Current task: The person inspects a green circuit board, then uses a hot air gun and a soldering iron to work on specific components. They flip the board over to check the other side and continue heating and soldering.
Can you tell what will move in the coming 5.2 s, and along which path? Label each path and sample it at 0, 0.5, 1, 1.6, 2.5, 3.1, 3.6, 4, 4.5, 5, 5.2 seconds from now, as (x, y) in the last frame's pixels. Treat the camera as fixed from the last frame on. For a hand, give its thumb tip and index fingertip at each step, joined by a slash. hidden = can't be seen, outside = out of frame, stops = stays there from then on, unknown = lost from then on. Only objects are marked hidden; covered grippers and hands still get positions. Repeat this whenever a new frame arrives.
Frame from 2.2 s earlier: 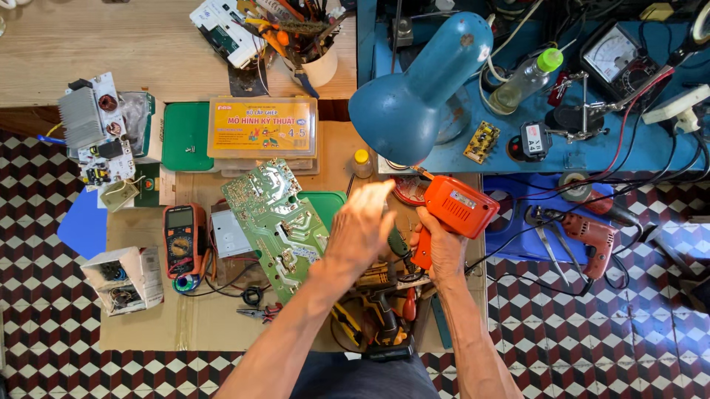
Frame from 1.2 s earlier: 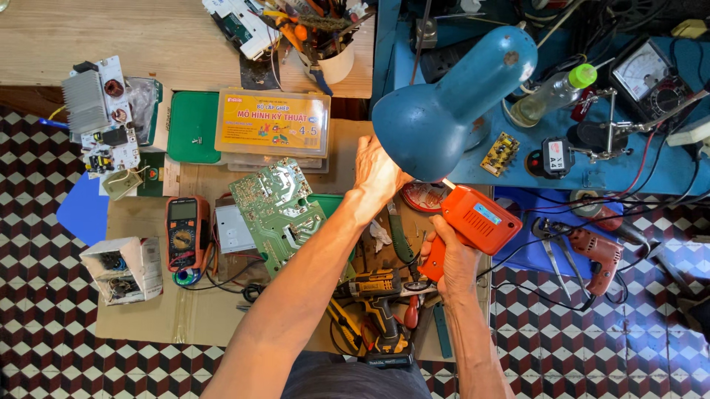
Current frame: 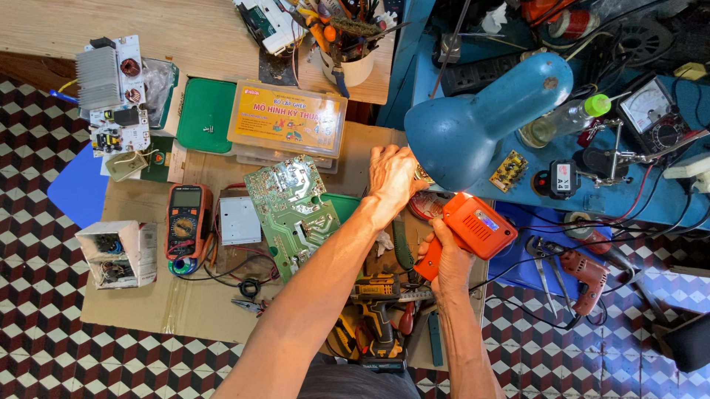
orange soldering gun: (475, 226) (475, 225) (474, 227) (472, 225) (476, 227) (480, 280) (384, 283) (381, 302) (383, 290) stops
large green circuit board: (294, 213) (294, 213) (294, 213) (294, 213) (294, 213) (294, 213) (296, 223) (298, 222) (299, 219) (312, 223) (316, 222)
left hand: (424, 190)/(418, 160) (424, 189)/(418, 165) (425, 187)/(419, 162) (423, 188)/(418, 163) (422, 188)/(419, 161) (344, 260)/(341, 241) (284, 233)/(284, 229) (289, 229)/(292, 220) (295, 226)/(306, 222) (307, 232)/(315, 223) (301, 230)/(312, 225)
right hand: (436, 221)/(436, 220) (435, 221)/(440, 220) (436, 221)/(440, 219) (434, 221)/(437, 220) (438, 225)/(441, 222) (435, 276)/(439, 266) (344, 286)/(351, 276) (340, 302)/(341, 297) (343, 290)/(345, 288) (346, 294)/(348, 294) (345, 295)/(347, 295)

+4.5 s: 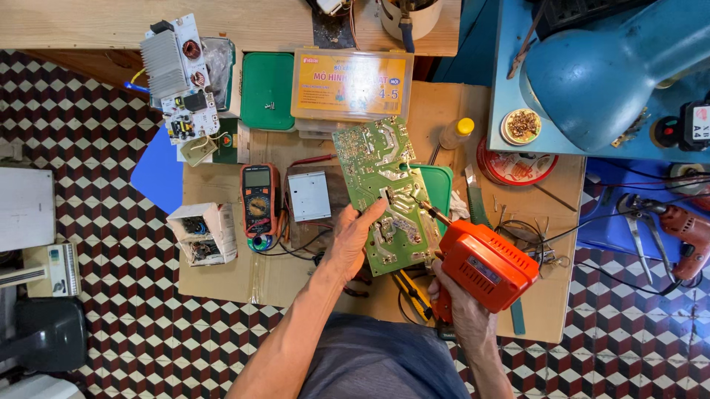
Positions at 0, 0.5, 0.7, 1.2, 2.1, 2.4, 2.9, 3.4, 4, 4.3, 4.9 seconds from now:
large green circuit board: (386, 196) (401, 200) (404, 198) (400, 203) (399, 200) (400, 201) stops
left hand: (382, 204)/(389, 197) (396, 210)/(399, 198) (388, 208)/(395, 199) (391, 206)/(395, 195) (401, 205)/(397, 195) (399, 205)/(397, 195) (359, 199)/(380, 198) (387, 222)/(398, 197) (396, 229)/(405, 194) (403, 230)/(401, 192) (397, 225)/(395, 194)

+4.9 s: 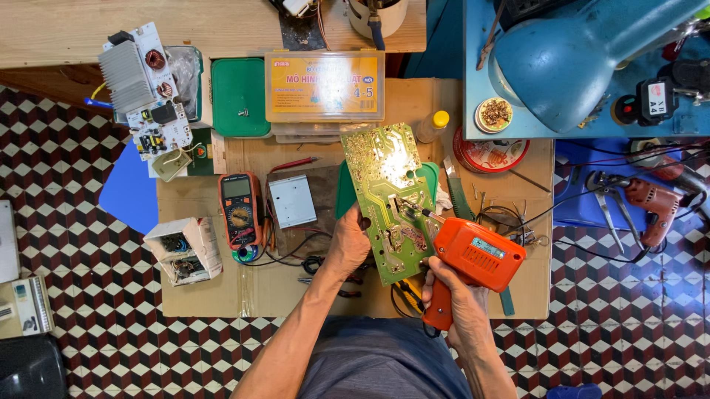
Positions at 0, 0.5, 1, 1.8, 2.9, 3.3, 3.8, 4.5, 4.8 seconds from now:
left hand: (385, 225)/(381, 194) (376, 223)/(377, 207) (375, 222)/(376, 209) (372, 218)/(374, 208) (373, 217)/(372, 198) (368, 214)/(372, 195) (373, 217)/(372, 199) stops

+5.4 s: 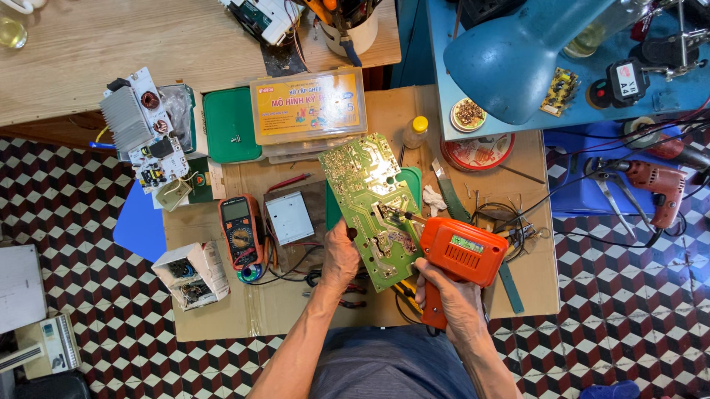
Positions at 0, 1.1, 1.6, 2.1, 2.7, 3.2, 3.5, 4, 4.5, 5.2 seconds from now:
orange soldering gun: (459, 253) (465, 260) (470, 268) (468, 267) (466, 266) (466, 267) (466, 269) stops
right hand: (422, 266)/(422, 265) (431, 273)/(429, 268) (433, 279)/(430, 280) (432, 278)/(429, 279) (430, 279)/(429, 282) (428, 279)/(429, 282) (427, 279)/(425, 284) (426, 279)/(424, 286) (426, 277)/(427, 277) (424, 282)/(422, 281)

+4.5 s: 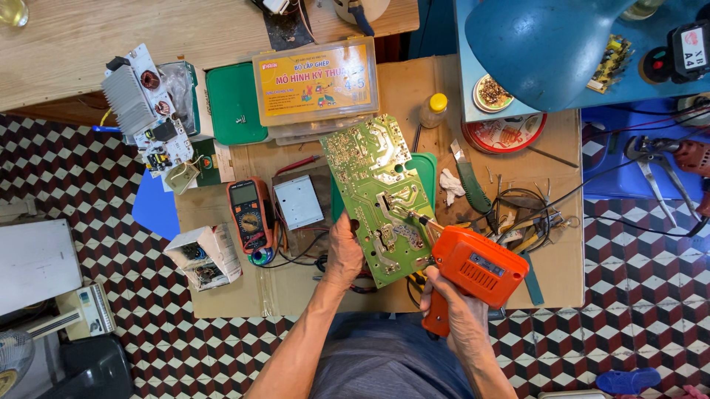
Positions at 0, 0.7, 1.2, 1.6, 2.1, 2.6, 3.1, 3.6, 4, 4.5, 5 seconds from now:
orange soldering gun: (475, 267) (472, 270) (469, 273) (473, 273) (471, 272) (462, 280) (450, 290) (462, 292) (472, 285) stops
right hand: (432, 274)/(434, 273) (430, 279)/(428, 277) (429, 282)/(425, 279) (430, 280)/(428, 282) (428, 275)/(428, 273) (466, 279)/(450, 256) (476, 279)/(433, 260) (425, 284)/(432, 264) (432, 276)/(440, 257) (432, 278)/(440, 261) (431, 282)/(440, 266)

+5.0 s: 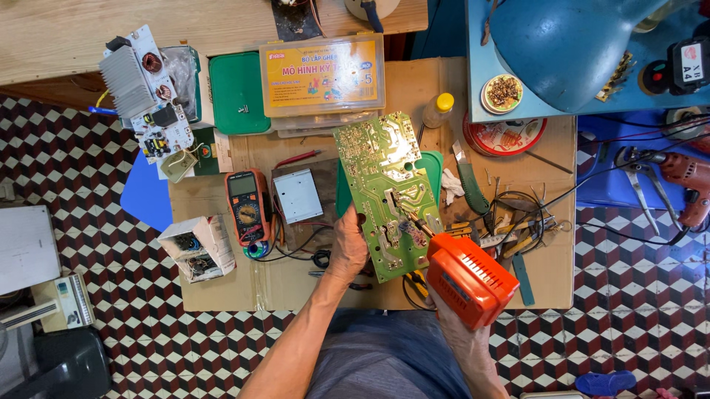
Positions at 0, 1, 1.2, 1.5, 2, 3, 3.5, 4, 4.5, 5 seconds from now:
orange soldering gun: (470, 280) (472, 277) (474, 277) (479, 271) (479, 261) (481, 258) (482, 257) (483, 261) (483, 260) (489, 254)
right hand: (433, 279)/(442, 264) (435, 280)/(441, 270) (433, 279)/(437, 271) (437, 275)/(438, 274) (443, 271)/(438, 272) (444, 270)/(439, 269) (445, 270)/(438, 270) (449, 273)/(441, 274) (450, 273)/(441, 271) (453, 265)/(445, 260)

